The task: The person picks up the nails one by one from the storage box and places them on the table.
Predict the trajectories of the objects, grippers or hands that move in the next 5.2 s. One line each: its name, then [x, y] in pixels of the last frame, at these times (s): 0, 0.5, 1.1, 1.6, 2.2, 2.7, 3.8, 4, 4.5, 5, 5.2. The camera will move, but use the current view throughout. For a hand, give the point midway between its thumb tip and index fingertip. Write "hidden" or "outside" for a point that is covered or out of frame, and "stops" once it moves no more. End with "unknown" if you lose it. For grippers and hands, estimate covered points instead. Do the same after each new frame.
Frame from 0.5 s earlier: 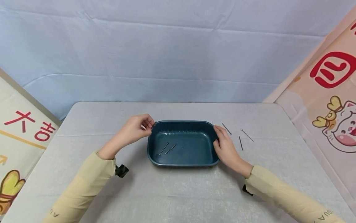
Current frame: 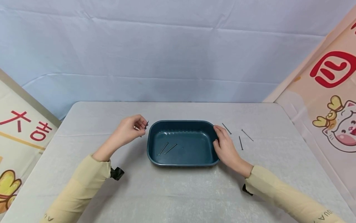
dark metal nail: [146, 126] [139, 129] [131, 129] [126, 130] [121, 133] [119, 136] stops
left hand: [149, 128] [143, 128] [135, 128] [130, 129] [124, 131] [122, 135] [121, 136] [122, 133] [127, 128] [133, 125] [135, 124]

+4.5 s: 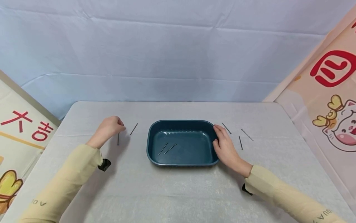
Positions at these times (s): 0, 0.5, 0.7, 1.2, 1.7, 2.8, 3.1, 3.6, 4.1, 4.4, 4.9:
left hand: [127, 128] [133, 125] [135, 124] [140, 123] [147, 122] [163, 124] [167, 125] [173, 126] [180, 126] [184, 128] [187, 131]

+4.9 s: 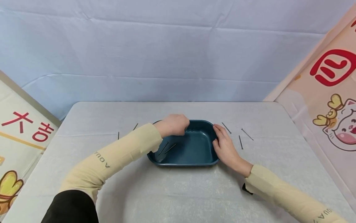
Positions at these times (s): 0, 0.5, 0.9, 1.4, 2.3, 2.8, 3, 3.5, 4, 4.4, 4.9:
left hand: [186, 131] [187, 136] [186, 138] [184, 140] [186, 141] [185, 142] [183, 142] [185, 141] [186, 137] [187, 135] [189, 133]

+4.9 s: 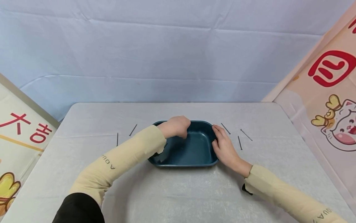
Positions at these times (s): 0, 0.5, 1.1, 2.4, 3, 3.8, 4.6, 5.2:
dark metal nail: hidden hidden [187, 128] [182, 119] [174, 117] [161, 117] [147, 123] [141, 128]
left hand: [188, 134] [189, 132] [190, 130] [186, 122] [178, 120] [165, 118] [152, 121] [145, 126]

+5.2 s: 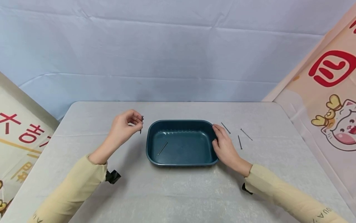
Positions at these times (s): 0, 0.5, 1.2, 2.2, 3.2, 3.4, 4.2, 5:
dark metal nail: [141, 125] [135, 132] [133, 139] [129, 145] [130, 149] stops
left hand: [145, 123] [140, 129] [136, 136] [132, 143] [130, 145] [130, 143] [138, 135] [148, 131]

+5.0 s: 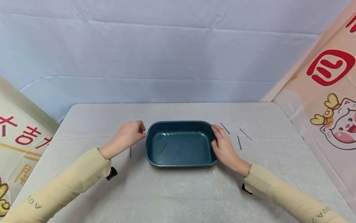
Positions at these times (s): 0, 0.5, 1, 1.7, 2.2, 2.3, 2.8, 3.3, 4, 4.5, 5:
left hand: [148, 134] [154, 133] [159, 134] [165, 134] [168, 136] [168, 136] [172, 138] [178, 138] [178, 139] stops

